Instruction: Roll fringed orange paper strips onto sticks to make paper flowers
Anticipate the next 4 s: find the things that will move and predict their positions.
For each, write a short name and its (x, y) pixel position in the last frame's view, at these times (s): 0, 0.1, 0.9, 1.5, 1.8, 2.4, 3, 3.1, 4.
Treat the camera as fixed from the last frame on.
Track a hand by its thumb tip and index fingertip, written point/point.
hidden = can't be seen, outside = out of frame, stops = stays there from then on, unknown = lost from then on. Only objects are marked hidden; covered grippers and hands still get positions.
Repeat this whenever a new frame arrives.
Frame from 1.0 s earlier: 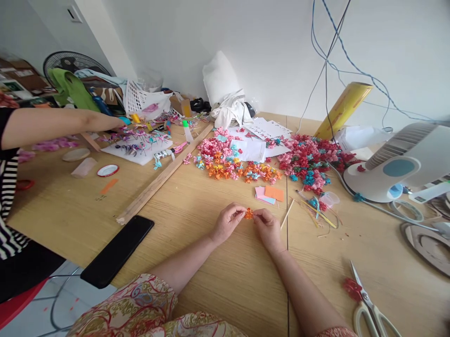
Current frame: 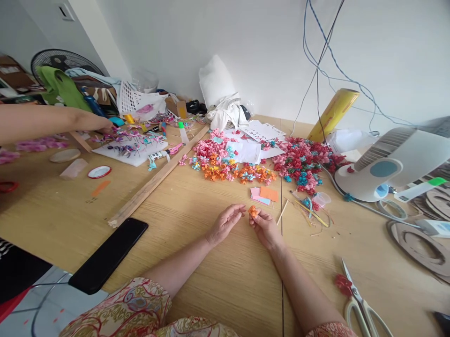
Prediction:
orange paper flower: (253, 213) (253, 213) (253, 200) (247, 165) hidden hidden hidden hidden hidden
left hand: (241, 214)/(245, 206) (242, 215)/(246, 210) (242, 215)/(247, 215) (243, 218)/(249, 217) (243, 218)/(250, 217) (243, 218)/(249, 218) (238, 212)/(241, 209) (238, 212)/(241, 209) (251, 202)/(258, 196)
right hand: (254, 214)/(252, 214) (254, 214)/(254, 214) (256, 202)/(257, 205) (250, 163)/(248, 166) (248, 162)/(245, 164) (255, 162)/(252, 163) (249, 219)/(245, 223) (255, 220)/(250, 222) (275, 194)/(272, 189)

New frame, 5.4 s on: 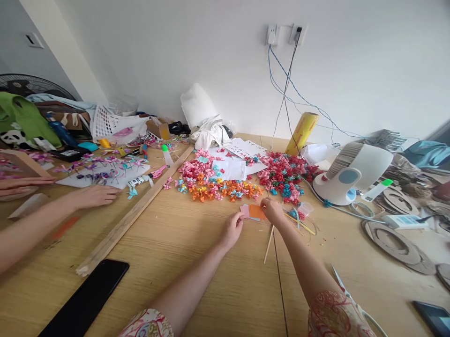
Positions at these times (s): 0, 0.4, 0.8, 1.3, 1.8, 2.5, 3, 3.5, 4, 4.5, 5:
left hand: (240, 222)/(246, 216) (241, 221)/(245, 215) (240, 218)/(243, 210) (238, 213)/(241, 203) (242, 218)/(257, 212) (237, 215)/(247, 215) (235, 225)/(240, 220) (234, 225)/(240, 223) (237, 229)/(241, 223) (233, 231)/(237, 226) (238, 231)/(244, 227)
right hand: (264, 207)/(261, 207) (265, 206)/(260, 205) (264, 207)/(261, 208) (258, 212)/(256, 213) (268, 213)/(265, 214) (257, 230)/(254, 228) (252, 235)/(252, 229) (253, 233)/(250, 235) (253, 241)/(254, 240) (242, 252)/(239, 246) (244, 243)/(246, 238)

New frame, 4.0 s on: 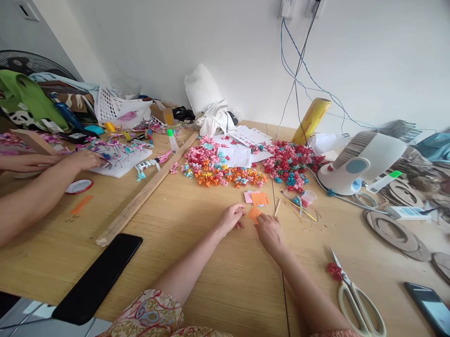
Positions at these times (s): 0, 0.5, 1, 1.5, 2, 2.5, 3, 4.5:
fringed orange paper strip: (254, 214) (250, 218) (250, 219) (253, 205) (257, 206) (258, 206) (252, 222) (239, 235)
left hand: (242, 213)/(246, 208) (238, 215)/(241, 211) (242, 215)/(248, 212) (247, 202)/(252, 201) (243, 207)/(253, 204) (244, 204)/(253, 201) (251, 210)/(252, 212) (230, 223)/(236, 219)
right hand: (257, 224)/(257, 224) (246, 234)/(244, 228) (248, 225)/(250, 221) (258, 207)/(257, 211) (263, 201)/(260, 202) (265, 201)/(262, 203) (252, 214)/(253, 213) (278, 222)/(276, 224)

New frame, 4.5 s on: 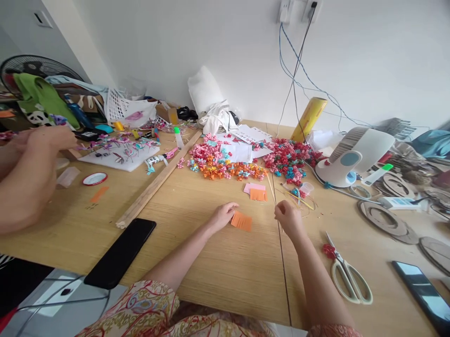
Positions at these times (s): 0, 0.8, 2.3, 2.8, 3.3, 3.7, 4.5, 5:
thin wooden stick: (274, 191) (245, 208) (242, 215) (245, 212) (245, 209) (247, 209) (291, 263) (287, 257)
left hand: (234, 211)/(239, 207) (232, 229)/(239, 217) (236, 217)/(236, 215) (233, 212)/(234, 211) (230, 208)/(233, 205) (226, 204)/(229, 199) (230, 209)/(236, 205) (243, 212)/(250, 209)
right hand: (278, 208)/(276, 211) (260, 214)/(255, 215) (252, 215)/(249, 217) (253, 214)/(250, 217) (253, 213)/(250, 214) (258, 208)/(255, 209) (307, 270)/(303, 268) (306, 268)/(303, 268)

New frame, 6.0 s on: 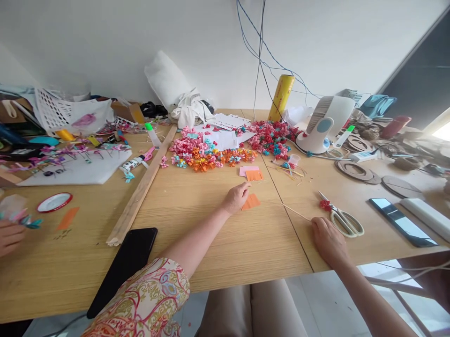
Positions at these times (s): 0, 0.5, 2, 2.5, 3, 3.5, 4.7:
thin wooden stick: (298, 213) (298, 213) (279, 195) (258, 178) (255, 179) stops
left hand: (246, 191)/(253, 187) (250, 192)/(256, 189) (243, 188)/(248, 184) (242, 183)/(241, 190) (240, 180)/(238, 190) stops
right hand: (312, 224)/(310, 224) (314, 224)/(312, 225) (294, 206)/(293, 206) (269, 182)/(267, 183) (268, 185)/(265, 186) stops

